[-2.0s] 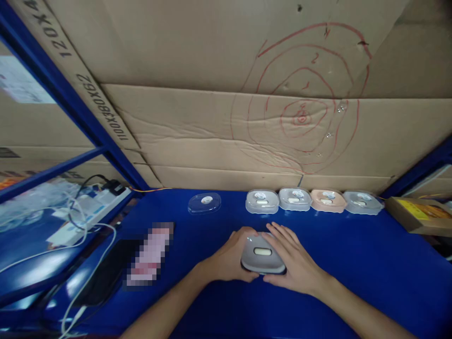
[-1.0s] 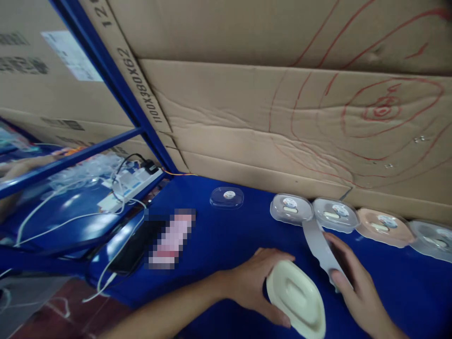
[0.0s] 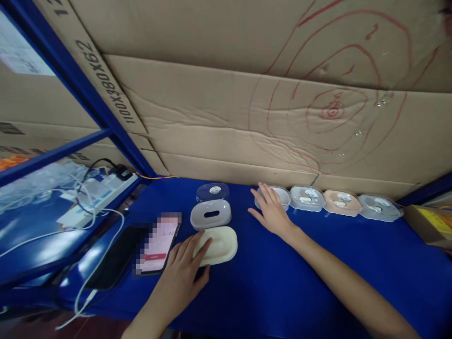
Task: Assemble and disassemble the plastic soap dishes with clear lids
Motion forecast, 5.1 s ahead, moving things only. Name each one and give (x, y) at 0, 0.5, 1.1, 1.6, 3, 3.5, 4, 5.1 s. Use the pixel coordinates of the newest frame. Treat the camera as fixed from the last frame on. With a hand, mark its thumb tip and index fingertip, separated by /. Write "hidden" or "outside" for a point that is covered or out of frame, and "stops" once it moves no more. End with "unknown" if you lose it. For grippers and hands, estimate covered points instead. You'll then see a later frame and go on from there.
clear lid with sticker: (274, 196) (270, 234) (286, 226) (260, 209) (245, 192) stops
gray slotted soap dish tray: (274, 202) (270, 242) (284, 250) (299, 284) (289, 257) (289, 248) (298, 226) (248, 213)
cream soap dish base: hidden hidden (282, 248) (295, 282) (288, 254) (284, 253) (297, 291) (286, 270)
left hand: (203, 261)/(215, 241) (249, 266)/(254, 234) (278, 273)/(270, 223) (294, 320)/(293, 277) (285, 285)/(278, 237) (289, 277)/(272, 226) (289, 317)/(294, 285) (281, 286)/(280, 278)
right hand: (249, 209)/(250, 191) (268, 254)/(262, 223) (287, 243)/(284, 214) (257, 221)/(257, 200) (293, 282)/(287, 251) (298, 274)/(292, 243) (300, 242)/(305, 215) (254, 228)/(247, 206)

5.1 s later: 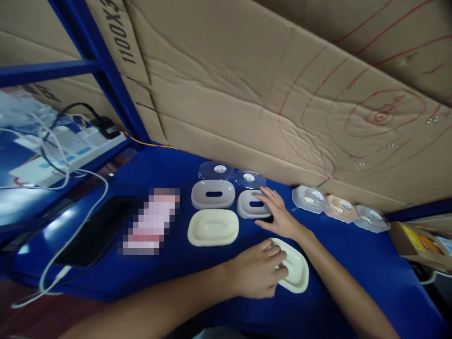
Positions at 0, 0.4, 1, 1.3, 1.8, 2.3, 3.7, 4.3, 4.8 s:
cream soap dish base: (288, 266) (269, 234) (262, 234) stops
clear lid with sticker: (309, 196) (309, 196) (305, 205) (309, 205) (311, 212) (297, 203) (283, 190) stops
gray slotted soap dish tray: (309, 202) (309, 202) (305, 210) (308, 210) (291, 243) (300, 266) (291, 244) (307, 217) (297, 217)
cream soap dish base: hidden hidden hidden hidden (300, 238) (307, 258) (301, 238) (310, 277) (308, 290)
left hand: (278, 280)/(278, 272) (268, 253)/(268, 247) (270, 257)/(275, 250) (285, 261)/(292, 239) (294, 268)/(277, 220) (294, 306)/(293, 233) (295, 263)/(278, 216) (300, 328)/(303, 248) outside/(308, 262)
right hand: (257, 220)/(254, 196) (309, 213)/(313, 196) (302, 219)/(312, 200) (309, 218)/(316, 199) (331, 233)/(311, 207) (298, 217)/(301, 204) (304, 271)/(293, 219) (305, 228)/(307, 209) (302, 229)/(306, 205)

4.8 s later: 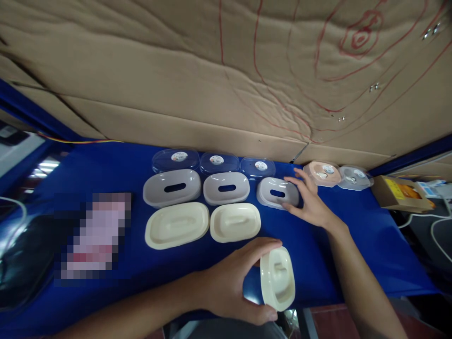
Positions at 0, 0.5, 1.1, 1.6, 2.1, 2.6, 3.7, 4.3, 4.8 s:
cream soap dish base: (278, 279) (276, 278) (279, 257) (278, 240) (287, 224) (281, 220) stops
clear lid with sticker: (323, 171) (323, 171) (323, 171) (323, 171) (323, 171) (323, 171) (315, 181) (296, 212) (304, 182)
peach slotted soap dish tray: (323, 176) (323, 176) (323, 176) (323, 176) (323, 176) (323, 176) (313, 186) (269, 245) (273, 260)
cream soap dish base: hidden hidden hidden hidden hidden hidden hidden (270, 243) (274, 256)
left hand: (270, 331)/(282, 244) (272, 331)/(282, 247) (275, 290)/(276, 245) (271, 266)/(267, 231) (254, 242)/(259, 239) (255, 244)/(258, 241) (260, 255)/(269, 250) (273, 284)/(256, 216) (275, 306)/(264, 225)
right hand: (282, 205)/(284, 180) (279, 200)/(282, 179) (291, 194)/(290, 188) (280, 273)/(261, 220) (293, 247)/(278, 209) (290, 240)/(283, 197) (309, 196)/(318, 172) (288, 244)/(285, 192) (300, 193)/(306, 174)

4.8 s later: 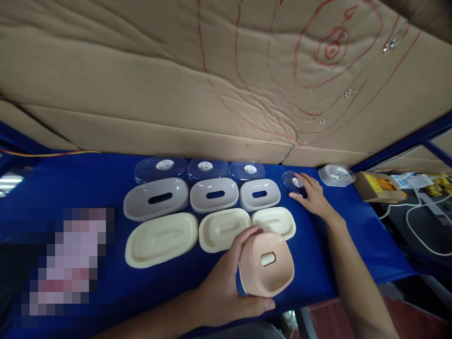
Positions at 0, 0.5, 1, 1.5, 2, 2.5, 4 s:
clear lid with sticker: (293, 183) (292, 175) (280, 173) stops
peach slotted soap dish tray: (267, 264) (269, 273) (270, 271) (258, 246) (296, 195) hidden (297, 194)
cream soap dish base: (268, 260) (271, 270) (272, 269) (261, 244) (264, 256) (264, 260) (319, 236)
left hand: (272, 311)/(256, 229) (272, 327)/(262, 235) (273, 326)/(262, 236) (262, 275)/(244, 216) (266, 300)/(250, 224) (271, 302)/(257, 229) (269, 288)/(277, 269)
right hand: (290, 193)/(295, 174) (297, 184)/(303, 177) (293, 185)/(292, 176) (267, 285)/(249, 229) (297, 212)/(297, 186) unknown

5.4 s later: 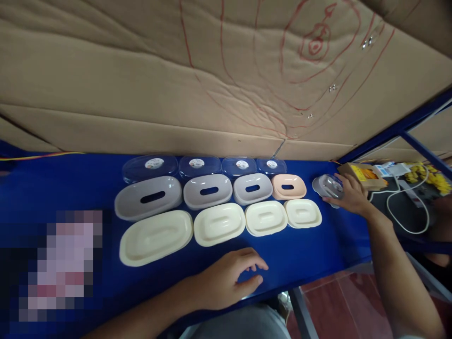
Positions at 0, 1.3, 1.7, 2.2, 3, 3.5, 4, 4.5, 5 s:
clear lid with sticker: (328, 185) (316, 180) (305, 170) (299, 168) stops
gray slotted soap dish tray: (327, 188) (265, 265) (266, 257) (267, 259) (266, 265) (322, 227) (328, 199) (336, 198) (317, 185)
left hand: (261, 282)/(269, 275) (259, 312)/(265, 240) (263, 312)/(269, 242) (260, 311)/(265, 240) (270, 311)/(266, 234) (268, 311)/(265, 234) (269, 314)/(265, 236) (267, 318)/(266, 240) (267, 320)/(267, 242)
right hand: (322, 194)/(332, 176) (309, 186)/(317, 168) (304, 180)/(313, 164) (309, 176)/(314, 167) (264, 313)/(261, 242) (318, 240)/(328, 213) (325, 208)/(329, 193) (344, 211)/(339, 203) (320, 196)/(314, 188)

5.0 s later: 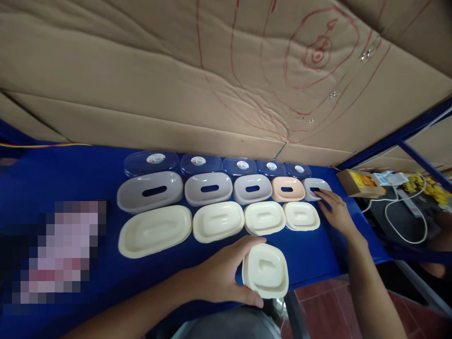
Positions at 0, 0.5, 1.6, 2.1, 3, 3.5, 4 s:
cream soap dish base: (155, 231) (155, 231) (155, 231) (155, 231) (146, 234) (167, 228) (165, 230)
cream soap dish base: (266, 270) (264, 269) (350, 228) (326, 213) (329, 214) (339, 214) (339, 217)
left hand: (262, 318)/(264, 241) (267, 318)/(267, 238) (260, 272)/(268, 246) (258, 279)/(268, 248) (187, 251)/(194, 231) (202, 257)/(208, 231) (228, 250)/(232, 223)
right hand: (319, 200)/(314, 192) (265, 323)/(257, 248) (349, 242)/(341, 229) (327, 229)/(320, 214) (319, 226)/(319, 215) (321, 226)/(323, 210) (300, 234)/(303, 214)

